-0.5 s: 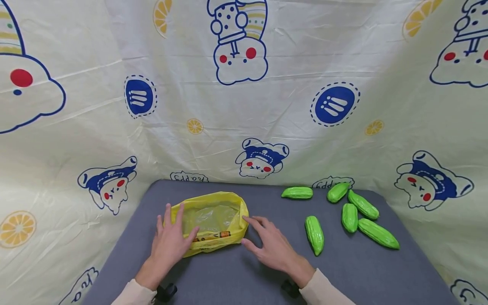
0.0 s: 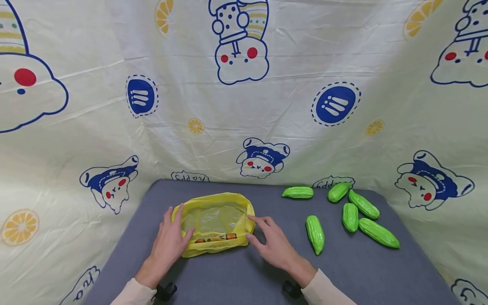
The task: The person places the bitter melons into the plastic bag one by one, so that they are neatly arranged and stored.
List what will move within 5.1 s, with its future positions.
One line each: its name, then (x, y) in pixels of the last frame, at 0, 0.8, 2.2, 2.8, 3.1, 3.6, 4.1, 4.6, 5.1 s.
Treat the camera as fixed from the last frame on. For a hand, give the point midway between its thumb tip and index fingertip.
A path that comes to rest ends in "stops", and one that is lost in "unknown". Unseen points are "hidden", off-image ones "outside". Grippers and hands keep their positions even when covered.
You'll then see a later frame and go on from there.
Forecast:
yellow plastic bag: (214, 224) (227, 227) (256, 236) stops
left hand: (197, 215) (204, 222) (229, 227) stops
right hand: (255, 224) (265, 219) (297, 231) (298, 226) (304, 221) (318, 216) stops

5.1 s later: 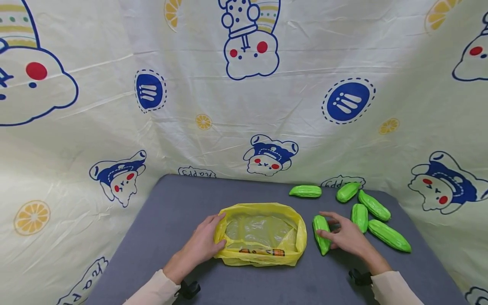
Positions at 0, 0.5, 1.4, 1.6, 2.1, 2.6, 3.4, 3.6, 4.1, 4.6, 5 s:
green bitter melon: (322, 234) (323, 230) (320, 223) (318, 221) (309, 218) (296, 217) (277, 217) (271, 216) (259, 220) (250, 220) (245, 222)
right hand: (325, 219) (325, 217) (324, 209) (321, 208) (312, 205) (299, 204) (280, 203) (275, 204) (264, 208) (256, 208) (251, 211)

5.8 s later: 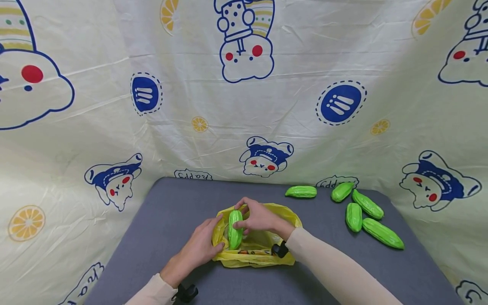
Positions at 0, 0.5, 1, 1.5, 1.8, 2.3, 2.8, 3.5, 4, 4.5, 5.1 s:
right hand: (243, 217) (245, 220) (245, 218) (250, 213) (255, 210) (267, 203) (282, 197) (300, 190) (306, 189) stops

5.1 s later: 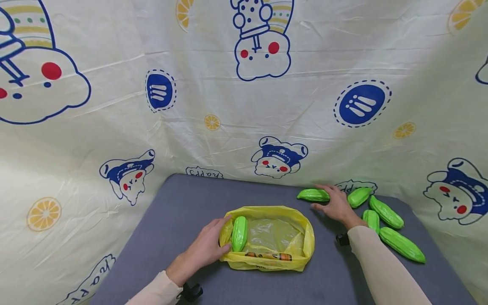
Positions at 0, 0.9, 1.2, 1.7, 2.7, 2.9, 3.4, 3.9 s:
green bitter melon: (314, 196) (314, 196) (314, 195) (315, 195) (313, 193) (312, 193) (307, 194) (302, 198)

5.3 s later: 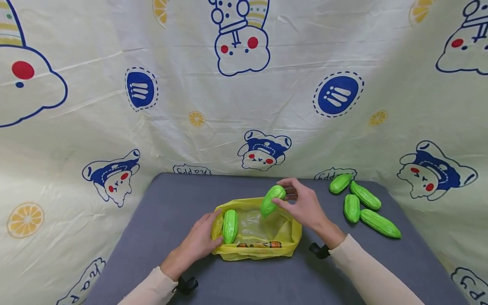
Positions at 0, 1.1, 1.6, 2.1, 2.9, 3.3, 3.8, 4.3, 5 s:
green bitter melon: (273, 201) (255, 207) (250, 211) (247, 217) (245, 224) (245, 227) (245, 228) (247, 228) (250, 228)
right hand: (283, 191) (264, 195) (258, 197) (255, 202) (251, 210) (251, 213) (252, 214) (254, 214) (254, 219)

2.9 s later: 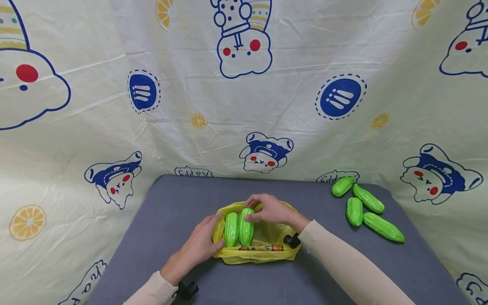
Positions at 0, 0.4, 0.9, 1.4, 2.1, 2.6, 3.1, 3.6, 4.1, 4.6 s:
right hand: (253, 212) (253, 216) (254, 217) (256, 216) (256, 222) (254, 223) (255, 221) (261, 218) (273, 211) (288, 202)

